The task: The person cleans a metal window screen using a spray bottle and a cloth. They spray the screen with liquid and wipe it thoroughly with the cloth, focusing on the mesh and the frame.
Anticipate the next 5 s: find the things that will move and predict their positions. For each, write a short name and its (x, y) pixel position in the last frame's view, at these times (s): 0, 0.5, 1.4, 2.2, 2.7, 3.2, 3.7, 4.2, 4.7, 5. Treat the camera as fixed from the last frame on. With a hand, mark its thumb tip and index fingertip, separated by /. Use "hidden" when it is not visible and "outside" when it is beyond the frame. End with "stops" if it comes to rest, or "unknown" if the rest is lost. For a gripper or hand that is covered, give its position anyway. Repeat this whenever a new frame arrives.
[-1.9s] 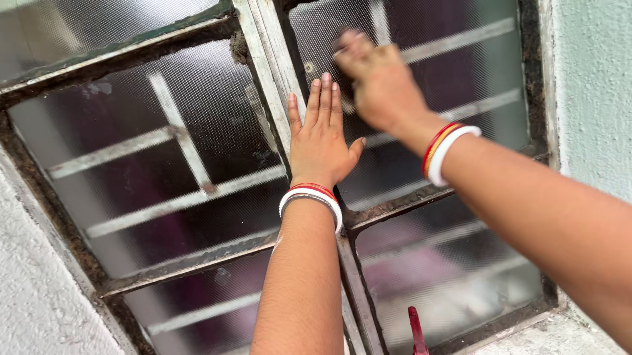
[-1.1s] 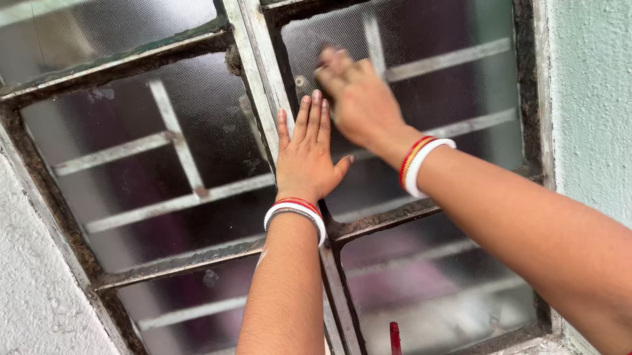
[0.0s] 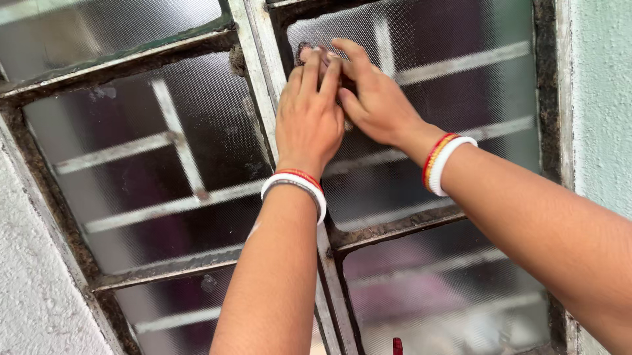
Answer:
small dark pinkish cloth: (316, 57) (309, 36) (330, 75) (331, 74) (322, 49) (335, 88) (329, 73) (329, 88) (332, 111) (334, 94)
left hand: (333, 94)/(330, 57) (325, 76)/(326, 45) (323, 103)/(328, 67) (327, 93)/(327, 64) (319, 62)/(316, 36) (330, 95)/(329, 65) (344, 101)/(329, 66) (324, 100)/(317, 65) (312, 136)/(313, 100) (317, 87)/(317, 82)
right hand: (339, 91)/(338, 43) (358, 117)/(361, 77) (365, 112)/(366, 83) (366, 111)/(367, 85) (368, 110)/(367, 86) (366, 109)/(366, 86) (368, 107)/(366, 85) (336, 95)/(328, 78) (347, 133)/(327, 124) (344, 99)/(339, 89)

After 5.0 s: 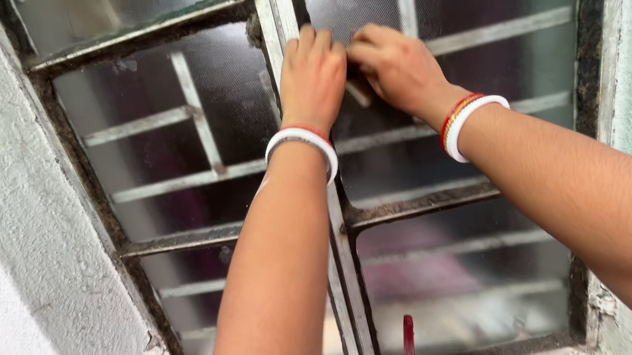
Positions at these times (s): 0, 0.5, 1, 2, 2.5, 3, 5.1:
small dark pinkish cloth: (353, 65) (353, 90) (350, 28) (366, 47) (375, 80) (378, 78) hidden
left hand: (334, 58)/(334, 53) (335, 94)/(338, 90) (334, 27)/(330, 31) (346, 41)/(345, 43) (356, 76)/(355, 76) (357, 79)/(359, 76) (343, 86)/(348, 61)
right hand: (363, 70)/(357, 60) (368, 97)/(359, 80) (363, 38)/(364, 31) (384, 49)/(385, 41) (391, 86)/(396, 76) (396, 79)/(402, 71) unknown

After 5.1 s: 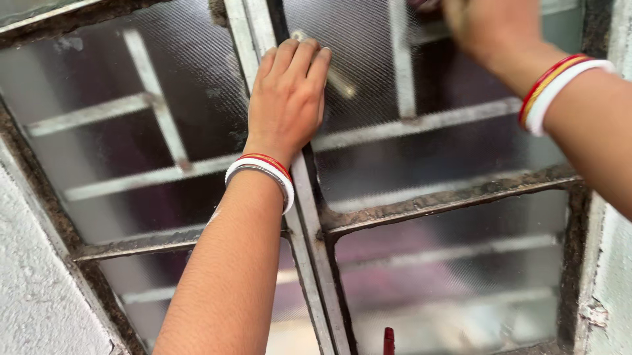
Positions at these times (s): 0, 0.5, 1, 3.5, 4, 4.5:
small dark pinkish cloth: hidden (334, 45) (399, 11) hidden hidden (386, 13)
left hand: (320, 76)/(327, 47) (308, 81)/(311, 45) (309, 75)/(313, 45) stops

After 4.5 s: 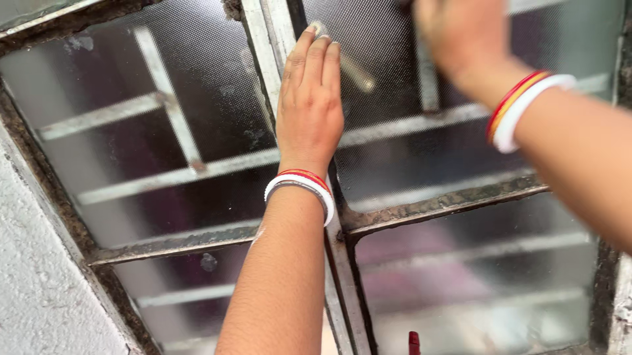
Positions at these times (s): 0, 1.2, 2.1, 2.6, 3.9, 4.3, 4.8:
small dark pinkish cloth: (407, 4) (364, 9) outside outside outside (349, 1) (405, 5)
left hand: (326, 72)/(331, 41) (359, 8)/outside (414, 5)/outside outside (401, 6)/outside (330, 20)/outside (391, 21)/outside
right hand: (427, 2)/(430, 5) (510, 36)/outside (512, 38)/outside (514, 38)/outside (522, 39)/(525, 1) stops

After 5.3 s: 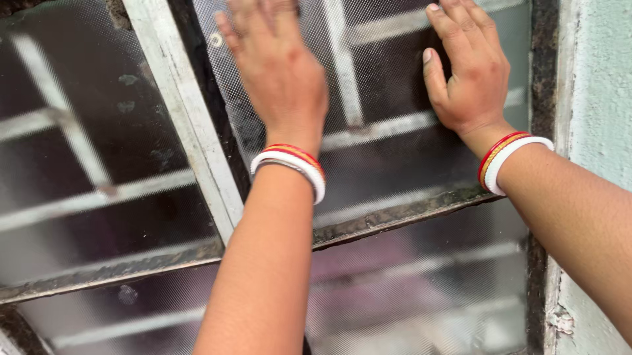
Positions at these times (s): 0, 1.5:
small dark pinkish cloth: (286, 8) (299, 33)
left hand: (286, 29)/outside (304, 69)/(297, 6)

